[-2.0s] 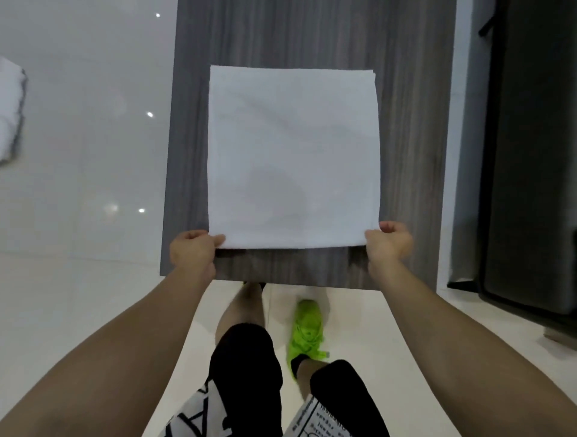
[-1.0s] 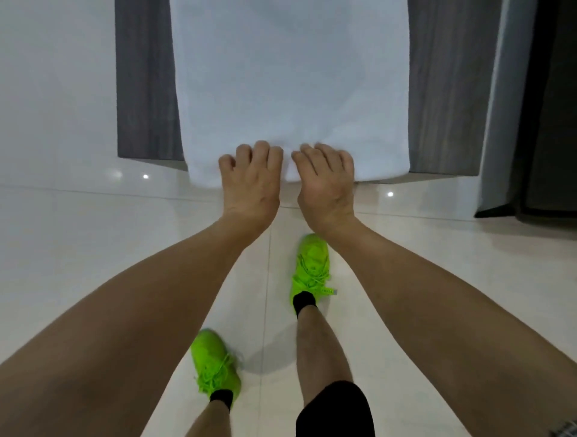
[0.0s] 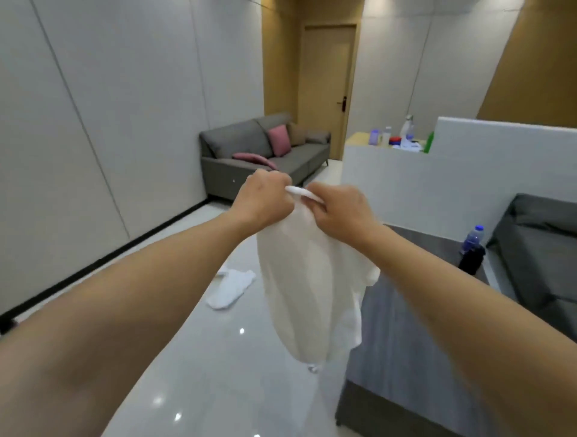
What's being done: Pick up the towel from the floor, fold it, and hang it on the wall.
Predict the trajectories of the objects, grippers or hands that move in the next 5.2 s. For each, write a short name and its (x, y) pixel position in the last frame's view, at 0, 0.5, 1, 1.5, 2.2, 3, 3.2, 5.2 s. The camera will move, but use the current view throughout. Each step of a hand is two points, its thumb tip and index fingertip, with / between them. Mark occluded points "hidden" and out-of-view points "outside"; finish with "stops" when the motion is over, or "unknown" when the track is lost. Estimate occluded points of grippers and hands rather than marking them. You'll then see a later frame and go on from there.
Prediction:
white towel: (311, 275) (45, 232) outside hidden hidden hidden hidden hidden
left hand: (278, 193)/(287, 201) outside unknown
right hand: (305, 197)/(313, 203) (11, 132)/(12, 135) outside unknown

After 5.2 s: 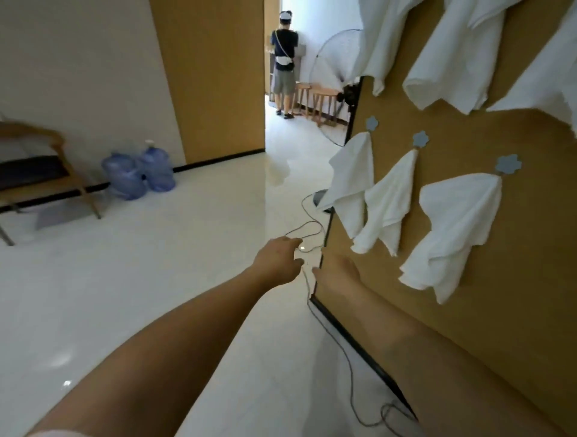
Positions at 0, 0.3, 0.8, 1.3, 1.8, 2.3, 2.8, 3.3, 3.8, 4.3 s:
left hand: (303, 257)/(298, 237) (84, 313)/(78, 286) outside unknown
right hand: (314, 266)/(319, 255) (112, 318)/(125, 282) outside unknown

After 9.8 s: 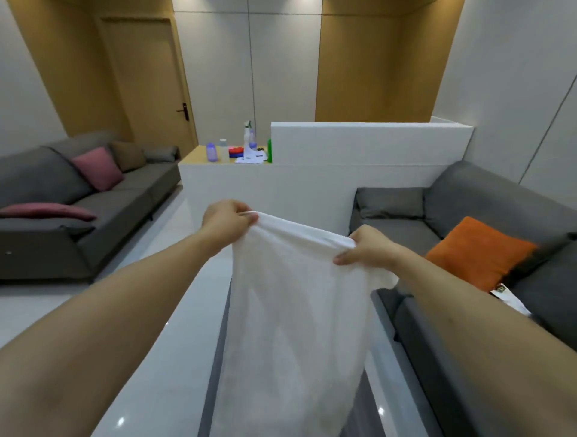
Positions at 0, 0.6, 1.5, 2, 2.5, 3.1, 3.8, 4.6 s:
white towel: (293, 324) (289, 227) outside outside outside outside outside outside
left hand: (255, 210)/(255, 216) (222, 153)/(223, 162) outside outside outside outside outside outside
right hand: (336, 264)/(357, 260) (348, 179)/(354, 181) outside outside (323, 431)/(325, 431) outside outside outside

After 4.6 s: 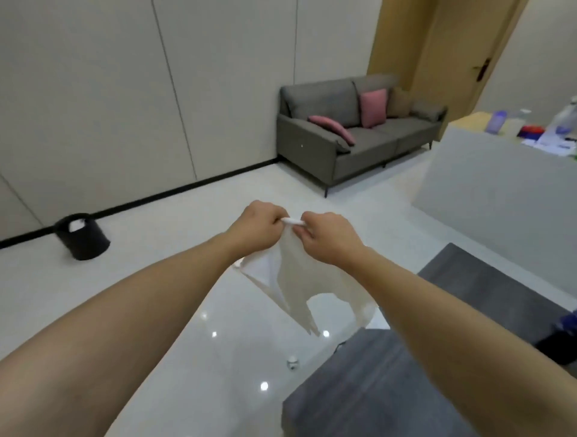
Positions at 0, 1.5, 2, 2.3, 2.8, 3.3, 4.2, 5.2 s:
white towel: (302, 275) outside outside hidden hidden hidden hidden hidden
left hand: (275, 220)/(287, 232) outside unknown
right hand: (296, 223)/(310, 231) outside unknown

